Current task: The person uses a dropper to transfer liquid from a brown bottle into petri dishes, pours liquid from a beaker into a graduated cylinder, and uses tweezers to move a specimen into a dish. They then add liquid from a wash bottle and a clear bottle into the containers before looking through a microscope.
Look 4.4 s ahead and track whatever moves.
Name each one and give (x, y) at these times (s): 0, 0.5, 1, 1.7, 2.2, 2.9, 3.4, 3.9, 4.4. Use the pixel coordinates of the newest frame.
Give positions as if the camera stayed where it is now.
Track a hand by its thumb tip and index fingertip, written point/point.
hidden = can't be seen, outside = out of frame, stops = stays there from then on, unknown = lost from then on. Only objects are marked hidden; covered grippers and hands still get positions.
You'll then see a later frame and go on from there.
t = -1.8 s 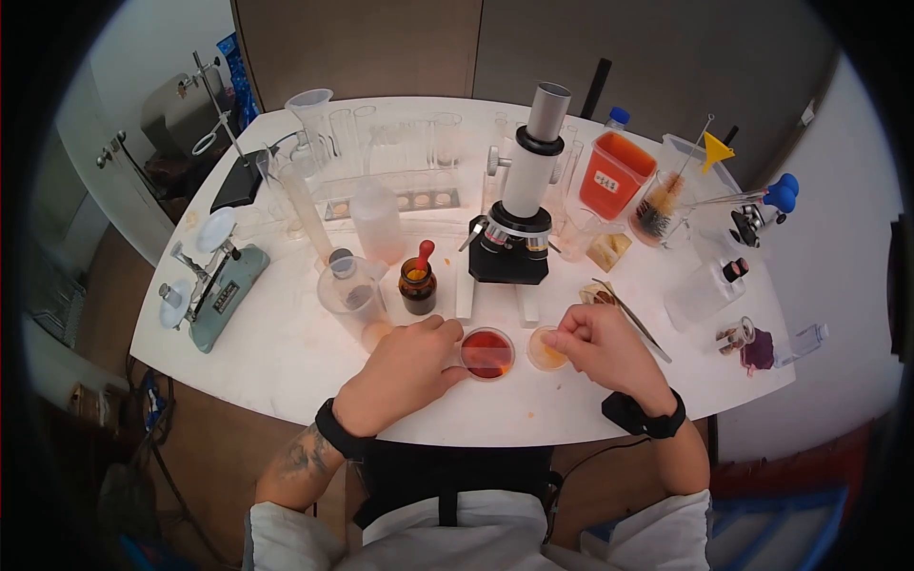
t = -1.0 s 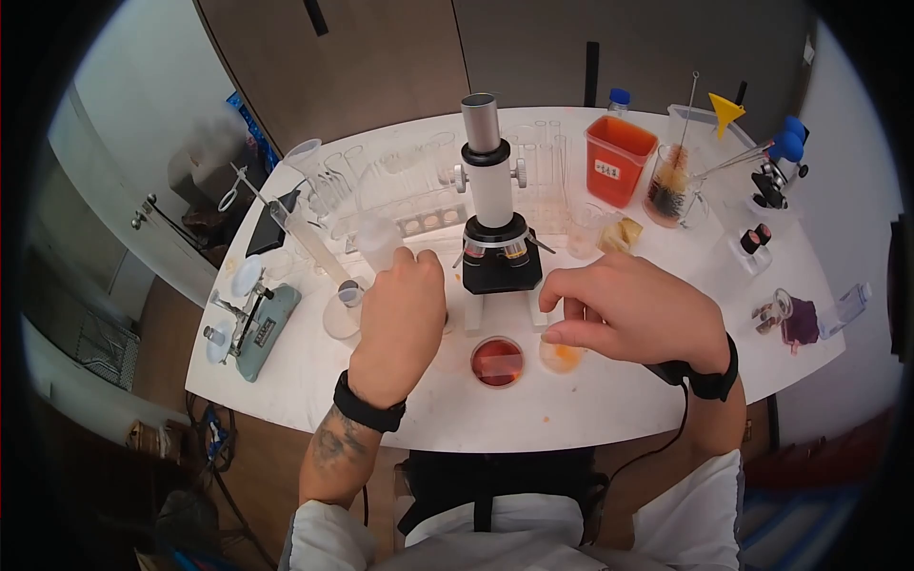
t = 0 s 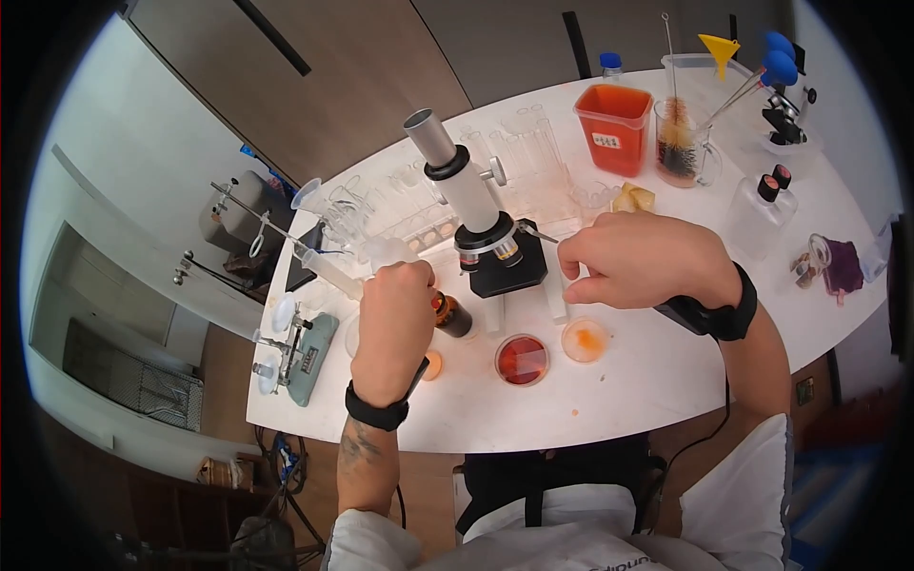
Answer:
glass dropper with red bulb: (434, 301) (434, 302) (414, 294) (513, 339) (571, 322) (571, 325) (562, 328) (492, 353) (493, 349)
left hand: (426, 289)/(425, 284) (424, 290)/(422, 286) (398, 284)/(395, 273) (499, 331)/(493, 320) (561, 317)/(560, 306) (562, 318)/(560, 308) (550, 324)/(546, 313) (474, 345)/(473, 331) (478, 341)/(473, 332)
right hand: (576, 297)/(589, 280) (580, 300)/(588, 276) (583, 298)/(590, 270) (600, 279)/(612, 252) (608, 276)/(619, 243) (597, 284)/(606, 263) (603, 285)/(608, 282) (584, 317)/(594, 309) (578, 319)/(597, 313)

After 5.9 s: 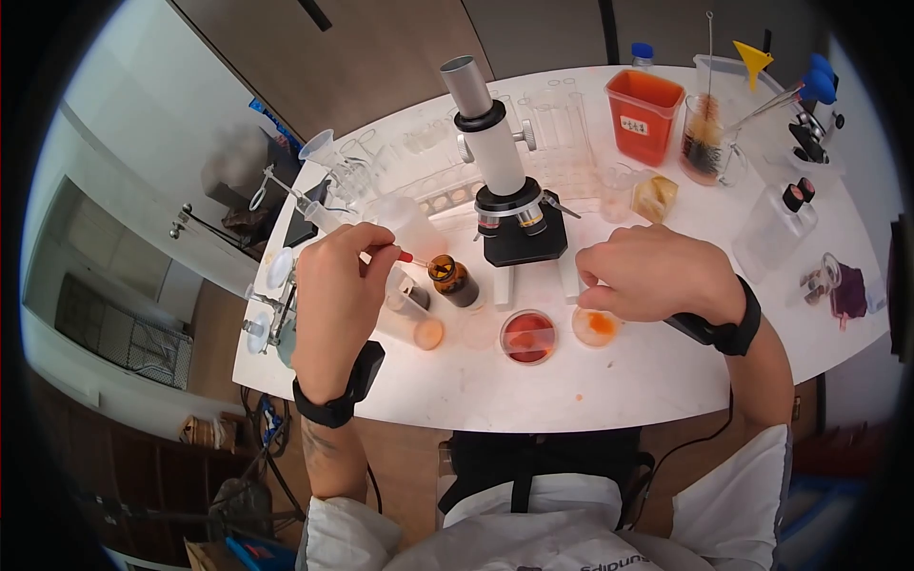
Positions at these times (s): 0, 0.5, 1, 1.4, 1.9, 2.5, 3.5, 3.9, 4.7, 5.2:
glass dropper with red bulb: (411, 258) (412, 259) (422, 265) (437, 261) stops
glass microscope slide: (528, 340) (528, 340) (528, 340) (528, 340) (528, 340) (527, 341) (533, 277) (529, 246) stops
left hand: (389, 252)/(386, 244) (390, 246)/(390, 239) (400, 260)/(398, 250) (398, 267)/(395, 247) (485, 361)/(482, 332) (495, 358)/(490, 337) (498, 301)/(489, 276) (502, 271)/(496, 246) (515, 313)/(496, 267) (517, 309)/(488, 252)
right hand: (593, 300)/(612, 289) (590, 305)/(610, 288) (598, 314)/(614, 284) (623, 325)/(628, 282) (618, 326)/(622, 284) (610, 302)/(614, 256) (587, 279)/(594, 243) (571, 266)/(586, 236) (574, 253)/(597, 239) (562, 237)/(592, 237)

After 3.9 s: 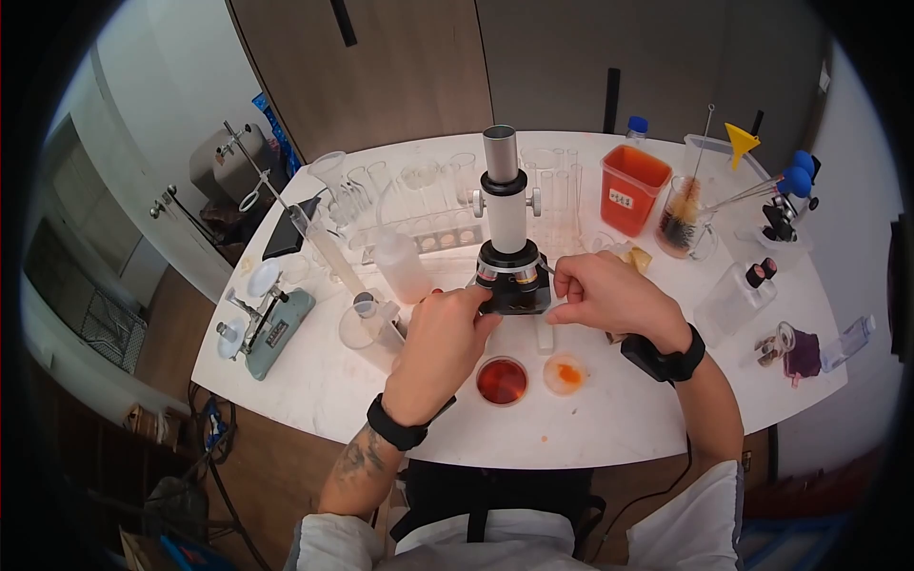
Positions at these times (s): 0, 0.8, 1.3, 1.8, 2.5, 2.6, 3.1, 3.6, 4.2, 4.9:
left hand: (491, 319)/(489, 296) (498, 358)/(486, 314) (499, 355)/(480, 300) (503, 348)/(479, 289) (481, 295)/(463, 242) (485, 290)/(473, 237) (482, 285)/(484, 245) (475, 266)/(476, 250) (498, 302)/(487, 239) (497, 299)/(487, 241)
right hand: (552, 321)/(568, 296) (557, 310)/(579, 301) (548, 295)/(574, 299) (548, 286)/(570, 294) (545, 284)/(543, 227) (539, 294)/(537, 225) (521, 304)/(522, 242) (530, 302)/(526, 239) stops

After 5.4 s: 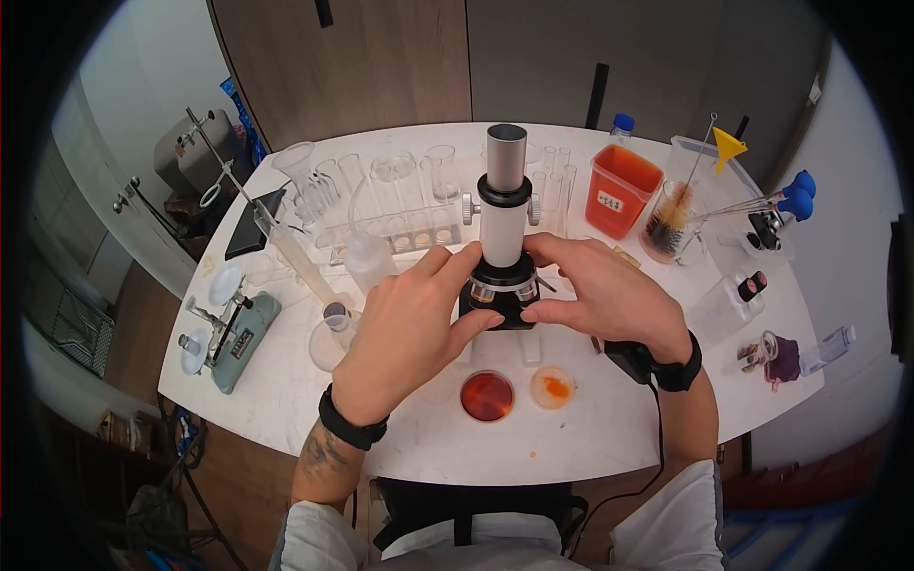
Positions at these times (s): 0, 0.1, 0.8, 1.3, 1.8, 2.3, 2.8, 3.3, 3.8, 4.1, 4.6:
left hand: (491, 323)/(477, 253) (492, 322)/(478, 252) (490, 318)/(476, 252) (484, 313)/(481, 250) (486, 318)/(478, 251) (477, 320)/(478, 253) (472, 295)/(480, 253) (478, 307)/(476, 259) (493, 330)/(478, 258) (480, 322)/(484, 250) (480, 337)/(473, 242)

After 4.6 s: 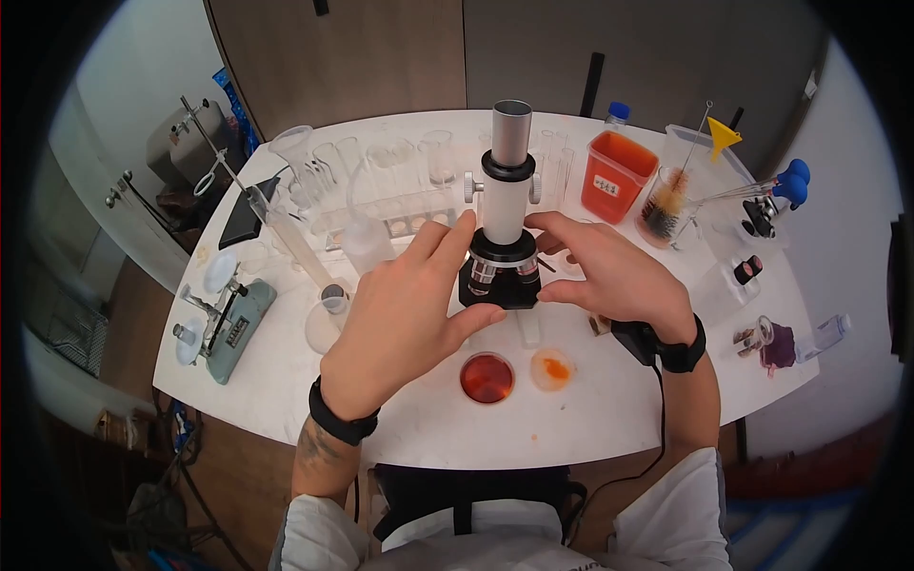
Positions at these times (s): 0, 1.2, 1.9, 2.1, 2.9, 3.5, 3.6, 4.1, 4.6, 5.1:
glass dropper with red bulb: hidden (418, 296) (410, 299) (408, 298) (398, 302) (396, 297) (399, 311) (482, 363) stops
left hand: (482, 315)/(474, 219) (406, 304)/(410, 282) (399, 302)/(402, 295) (398, 302)/(399, 293) (385, 282)/(384, 276) (378, 292)/(376, 274) (378, 309)/(376, 288) (476, 370)/(475, 355) (475, 360)/(475, 348) (474, 355)/(473, 345)
right hand: (541, 300)/(531, 226) (565, 330)/(577, 319) (560, 315)/(573, 315) (562, 316)/(574, 316) (571, 315)/(582, 313) stops

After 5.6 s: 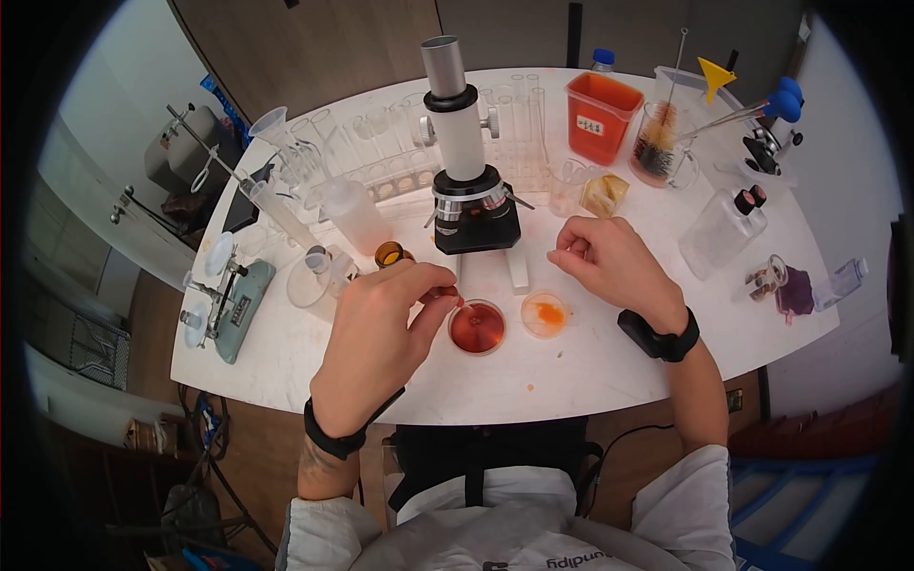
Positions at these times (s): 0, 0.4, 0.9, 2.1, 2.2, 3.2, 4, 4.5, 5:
glass dropper with red bulb: (460, 301) (518, 290) (532, 288) (467, 300) (461, 302) (459, 303) (533, 303) (535, 310) (500, 304)
left hand: (449, 302)/(447, 282) (506, 300)/(504, 282) (520, 291)/(520, 278) (455, 306)/(453, 289) (454, 310)/(452, 293) (451, 311)/(448, 291) (527, 310)/(524, 296) (528, 312)/(527, 302) (489, 310)/(487, 290)

